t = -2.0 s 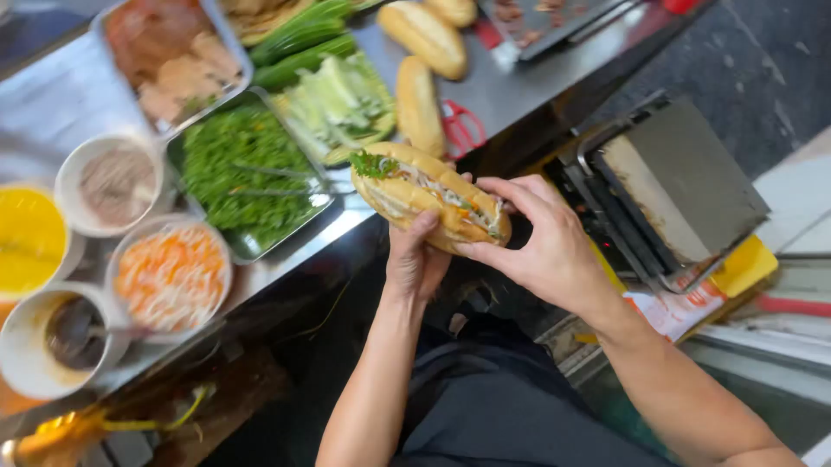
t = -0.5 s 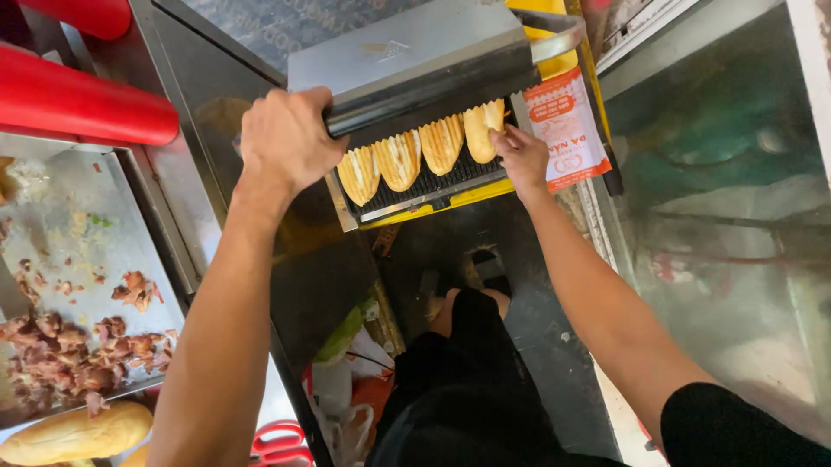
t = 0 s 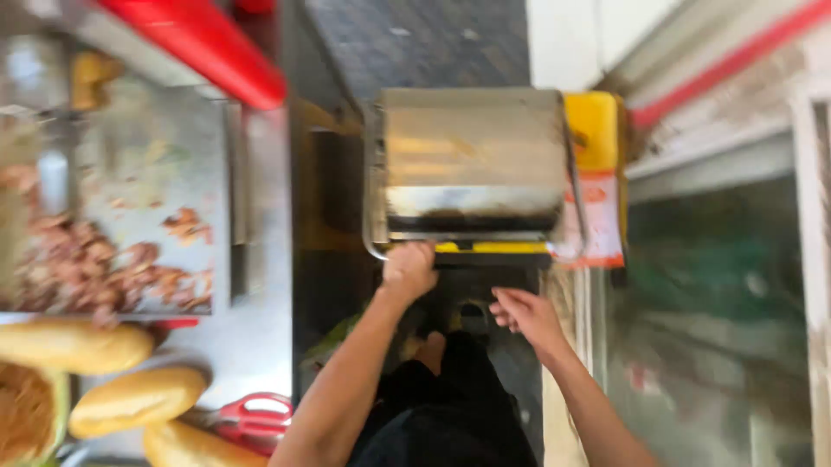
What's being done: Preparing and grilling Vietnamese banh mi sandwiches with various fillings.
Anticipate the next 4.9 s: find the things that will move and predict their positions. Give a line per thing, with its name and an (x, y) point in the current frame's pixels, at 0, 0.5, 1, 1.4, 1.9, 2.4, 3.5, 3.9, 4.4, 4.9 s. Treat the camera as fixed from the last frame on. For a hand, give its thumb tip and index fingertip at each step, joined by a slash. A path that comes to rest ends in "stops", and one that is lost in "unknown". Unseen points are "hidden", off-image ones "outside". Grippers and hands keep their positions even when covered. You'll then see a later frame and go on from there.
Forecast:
metal sandwich press lid: (473, 162) (418, 219) (418, 219) (418, 219) (418, 219) (418, 219) hidden hidden hidden hidden
split baguette roll: (201, 449) (201, 449) (168, 400) (182, 423) outside outside outside outside outside outside
left hand: (427, 270)/(422, 260) outside outside outside outside outside outside outside outside outside

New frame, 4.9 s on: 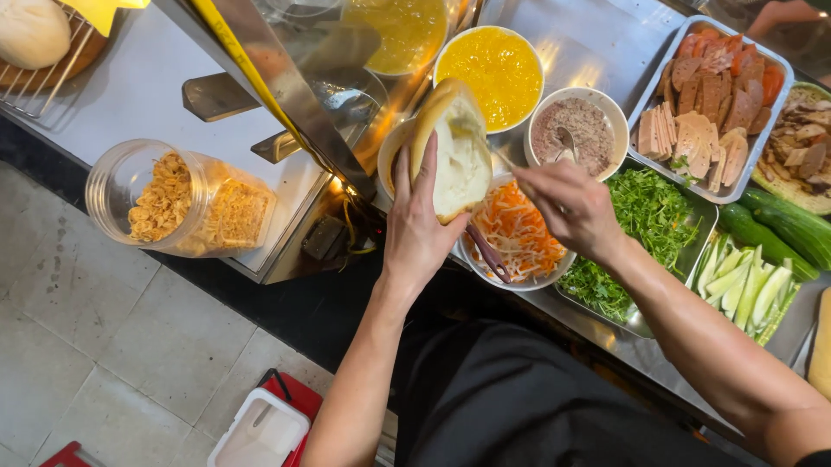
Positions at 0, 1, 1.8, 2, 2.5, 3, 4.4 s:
split baguette roll: (452, 152) (455, 137) (469, 150) (468, 151) (481, 150) (523, 115) (489, 123)
metal butter spoon: (493, 152) (510, 103) stops
metal pâté spoon: (569, 145) hidden (554, 133) (585, 160) (577, 177) (534, 158) (520, 195)
left hand: (467, 215)/(432, 131) (474, 211)/(427, 128) (494, 216)/(442, 137) (491, 216)/(442, 138) (499, 217)/(454, 137) (535, 185)/(494, 92) (503, 211)/(445, 116)
right hand: (526, 191)/(515, 180) (535, 160)/(557, 115) (571, 140)/(569, 142) (586, 161)/(576, 160) (612, 181)/(598, 176) (571, 197)/(566, 181) (566, 245)/(559, 233)

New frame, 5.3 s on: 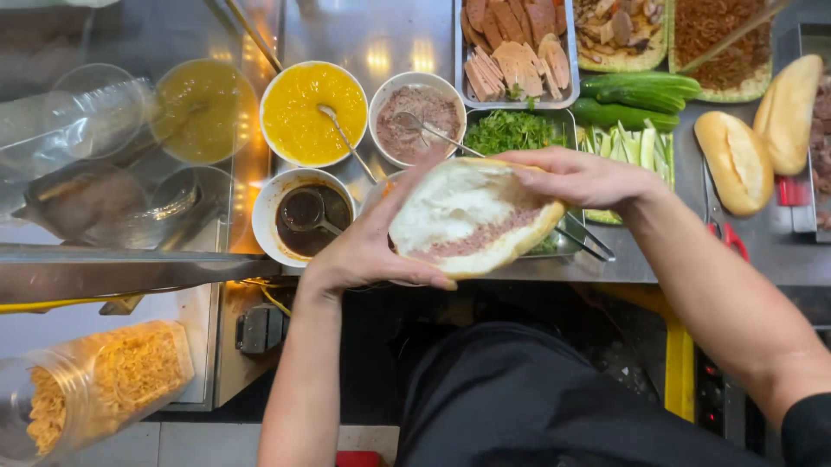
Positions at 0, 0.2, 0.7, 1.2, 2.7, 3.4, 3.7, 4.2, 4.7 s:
split baguette roll: (471, 217) (462, 150) (390, 202) (363, 223) (343, 168) (395, 176) (357, 181) (324, 197) (482, 166)
metal pâté spoon: (435, 132) (435, 132) (435, 132) (432, 136) (446, 206) (457, 92) (426, 185) (443, 140) hidden
left hand: (438, 279)/(425, 153) (513, 189)/(398, 159) (413, 250)/(400, 210) (419, 276)/(350, 229) (398, 236)/(311, 174) (427, 254)/(376, 189) (410, 235)/(329, 188) (394, 253)/(286, 211) (476, 237)/(448, 166)
right hand: (523, 190)/(480, 166) (519, 157)/(489, 132) (474, 170)/(481, 109) (437, 147)/(427, 142) (514, 206)/(495, 210) (503, 80)/(482, 86) (494, 203)/(479, 202) (449, 142)/(436, 136) (608, 243)/(624, 219)

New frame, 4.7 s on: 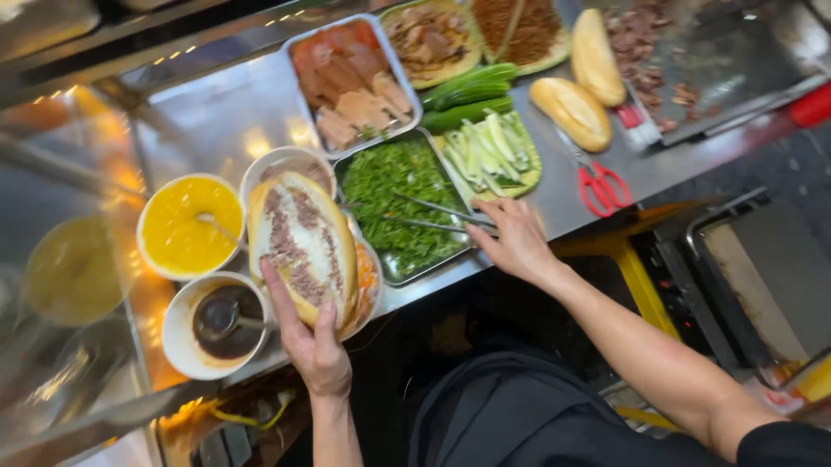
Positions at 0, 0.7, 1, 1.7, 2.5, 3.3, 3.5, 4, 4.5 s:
split baguette roll: (303, 249) (631, 163) (640, 153) (613, 181) (692, 143) (614, 157) (541, 211) (440, 318) (439, 230)
red squeeze bottle: (812, 106) outside outside (800, 155) (780, 102) (817, 73) (791, 70) stops
metal tongs: (441, 215) (441, 215) (441, 215) (441, 215) (441, 215) (441, 215) (441, 205) (439, 179) (513, 155)
left hand: (333, 308)/(273, 266) (656, 213)/(603, 166) (665, 188)/(610, 149) (647, 225)/(588, 177) (727, 199)/(662, 134) (654, 188)/(581, 164) (585, 227)/(517, 233) (504, 309)/(411, 341) (485, 244)/(410, 240)
right hand: (475, 231)/(477, 204) (830, 85)/(779, 88) outside/(791, 96) (746, 179)/(792, 143) (826, 90)/(777, 106) (794, 98)/(766, 84) (678, 107)/(647, 110) (471, 200)/(468, 175) (541, 172)/(525, 153)

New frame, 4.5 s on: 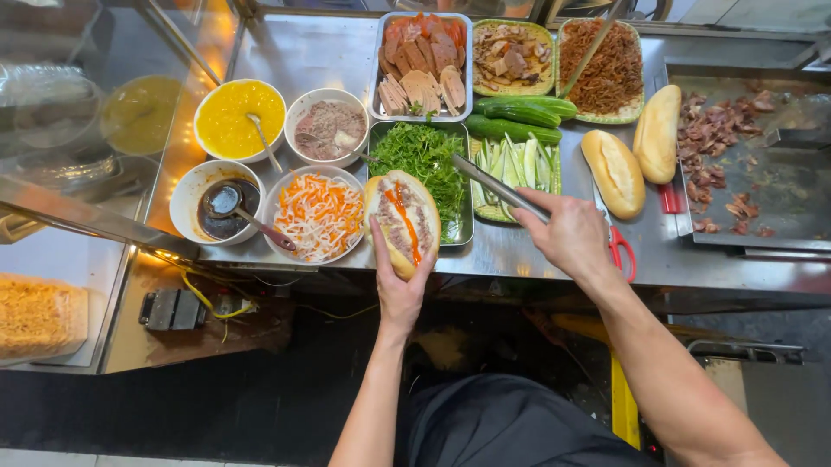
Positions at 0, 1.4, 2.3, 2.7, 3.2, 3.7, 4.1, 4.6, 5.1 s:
split baguette roll: (401, 222) (401, 209) (449, 186) (455, 186) (468, 189) (463, 178) (235, 264) (221, 284) (240, 247)
metal tongs: (506, 192) (509, 176) (511, 178) (519, 178) (584, 166) (519, 211) (341, 228) (329, 223) (307, 219)
bunch of green herbs: hidden (416, 217) (453, 177) (464, 183) (476, 183) (465, 166) (222, 251) (208, 273) (231, 236)
cucumber slice: hidden hidden hidden hidden (548, 137) (473, 166) (250, 251) (235, 270) (259, 238)
left hand: (436, 256)/(372, 217) (433, 238)/(363, 209) (492, 232)/(418, 184) (496, 239)/(422, 185) (506, 232)/(439, 180) (508, 218)/(433, 178) (319, 279)/(202, 286) (291, 293)/(187, 300) (306, 267)/(203, 261)
right hand: (521, 217)/(517, 194) (511, 204)/(510, 186) (527, 224)/(534, 189) (538, 224)/(547, 190) (588, 197)/(595, 181) (536, 248)/(540, 218) (392, 244)/(384, 213) (381, 233)/(375, 204) (376, 231)/(371, 198)

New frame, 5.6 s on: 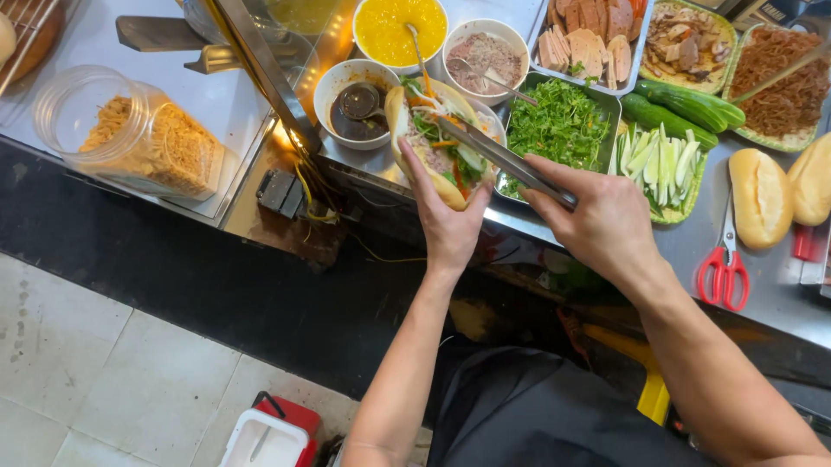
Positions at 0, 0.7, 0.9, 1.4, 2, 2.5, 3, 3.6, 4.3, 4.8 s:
split baguette roll: (439, 141) (497, 146) (527, 138) (483, 162) (297, 200) (292, 184) (328, 97) (326, 127) (454, 188) (737, 384)
metal tongs: (504, 158) (573, 196) (599, 179) (582, 181) stops
sauce ladle with brown handle: (374, 113) (374, 113) (374, 113) (374, 113) (398, 105) (399, 79) (463, 82) (420, 71) (404, 132) (404, 132)
bunch of green herbs: (431, 127) (488, 121) (519, 115) (480, 137) (290, 175) (288, 162) (312, 70) (320, 108) (464, 169) hidden
cucumber slice: (469, 153) (523, 147) (556, 138) (512, 165) (324, 199) (316, 187) (332, 160) (352, 126) (457, 216) (713, 367)
bunch of pickled carrot and daikon shreds: (435, 114) (497, 136) (526, 128) (490, 152) (303, 188) (297, 172) (321, 68) (327, 110) (457, 186) hidden
left hand: (494, 184)/(403, 143) (543, 203)/(458, 145) (551, 214)/(484, 140) (507, 224)/(435, 172) (314, 241)/(256, 197) (302, 235)/(258, 180) (338, 150)/(302, 95) (329, 189)/(295, 124) (394, 219)/(413, 152) (695, 404)/(760, 325)
right hand: (535, 194)/(536, 161) (610, 227)/(602, 188) (633, 214)/(624, 178) (596, 213)/(606, 184) (417, 100)/(418, 89) (442, 63)/(438, 59) (548, 65)/(536, 61) (514, 96)/(507, 79) (503, 201)/(515, 135) (727, 421)/(764, 369)

